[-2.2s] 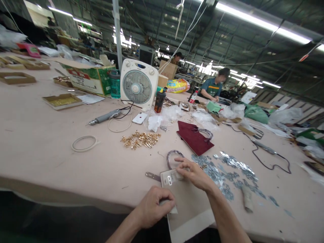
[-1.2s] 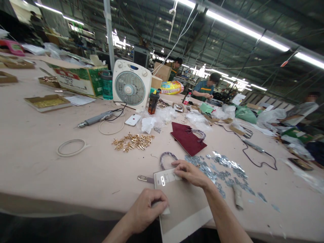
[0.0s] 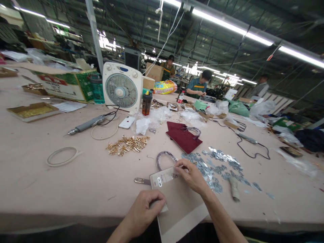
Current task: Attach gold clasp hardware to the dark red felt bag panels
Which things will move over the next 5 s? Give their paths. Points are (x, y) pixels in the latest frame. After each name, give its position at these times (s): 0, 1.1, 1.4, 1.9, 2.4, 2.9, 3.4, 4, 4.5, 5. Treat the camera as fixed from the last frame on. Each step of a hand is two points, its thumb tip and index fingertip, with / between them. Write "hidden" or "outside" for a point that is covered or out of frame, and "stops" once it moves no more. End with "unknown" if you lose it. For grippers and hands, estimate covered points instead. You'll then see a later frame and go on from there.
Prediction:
dark red felt bag panel with handle and beige backing: (179, 201) (178, 202) (179, 202) (179, 196) (180, 193) (183, 201) stops
strip of masking tape: (164, 208) (163, 209) (164, 209) (164, 210) (163, 200) (160, 197) (159, 205) (163, 204) (162, 206) (160, 200)
left hand: (164, 202)/(164, 209) (163, 204)/(165, 210) (164, 203)/(165, 210) (164, 203)/(165, 210) (163, 195)/(165, 200) (162, 191)/(157, 172) (160, 199)/(164, 179) (163, 201)/(167, 204) (164, 200)/(163, 205) (163, 196)/(161, 201)
right hand: (177, 168)/(177, 170) (177, 175)/(177, 178) (177, 174)/(179, 176) (169, 193)/(173, 172) (165, 197)/(172, 171) (170, 192)/(179, 172) (167, 201)/(159, 195) (169, 199)/(166, 202) stops

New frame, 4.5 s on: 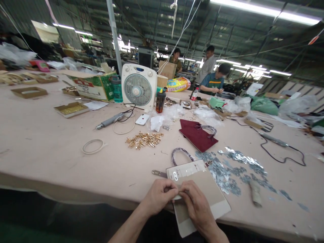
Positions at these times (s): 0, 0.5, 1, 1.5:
strip of masking tape: (177, 196) (175, 191) (175, 192) (177, 204)
left hand: (179, 192)/(178, 196) (178, 188)/(176, 192) (177, 187)/(175, 192) (176, 201)/(179, 204)
right hand: (184, 192)/(180, 196) (185, 193)/(179, 194) (196, 187)/(194, 185) (180, 173)/(178, 176)

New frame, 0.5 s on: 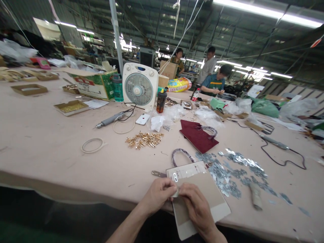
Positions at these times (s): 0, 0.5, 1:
strip of masking tape: (175, 193) (175, 194) (177, 206)
left hand: (178, 190)/(176, 194) (177, 189)/(175, 194) (175, 203)/(178, 207)
right hand: (185, 196)/(179, 196) (196, 190)/(194, 188) (180, 175)/(179, 178)

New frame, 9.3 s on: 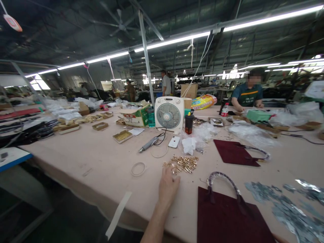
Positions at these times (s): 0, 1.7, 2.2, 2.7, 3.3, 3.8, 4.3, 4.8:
dark red felt bag panel with handle and beige backing: (230, 219) (226, 226) (231, 228) (235, 230) stops
thin roll of double-sided tape: (138, 169) (138, 169) (134, 172) (152, 183) (167, 191) (165, 190) (167, 187) (170, 187)
gold clasp: (173, 171) (187, 190) hidden hidden hidden hidden hidden hidden
left hand: (177, 177)/(174, 168) (187, 188)/(185, 182) (147, 172)/(145, 168) (156, 191)/(157, 192) (170, 202)/(171, 203) (170, 198)/(168, 202) (178, 196)/(180, 197) (179, 197)/(180, 198)

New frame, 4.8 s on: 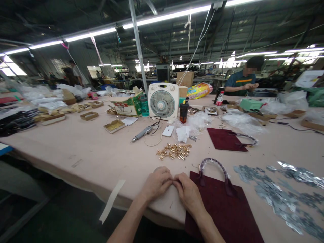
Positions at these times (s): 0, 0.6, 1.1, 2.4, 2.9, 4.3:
thin roll of double-sided tape: (162, 173) (157, 169) (152, 166) stops
right hand: (176, 181)/(174, 183) (183, 174)/(183, 176) (236, 176)/(231, 176) (240, 189)/(237, 191) (241, 192)/(239, 187) (238, 192)/(232, 184)

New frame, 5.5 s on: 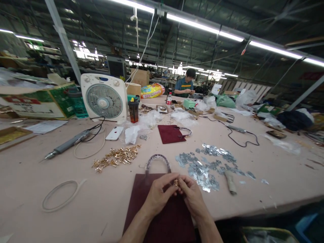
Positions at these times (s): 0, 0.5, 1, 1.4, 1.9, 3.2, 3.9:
left hand: (177, 188)/(179, 175) (178, 190)/(181, 178) (176, 185)/(173, 179) (173, 181)/(176, 174) (172, 181)/(175, 172) (177, 185)/(179, 181) (174, 185)/(180, 179)
right hand: (179, 179)/(176, 183) (178, 179)/(174, 184) (173, 185)/(169, 184) (176, 180)/(174, 177) (177, 181)/(175, 181) (181, 181)/(177, 183) (180, 182)/(173, 178)

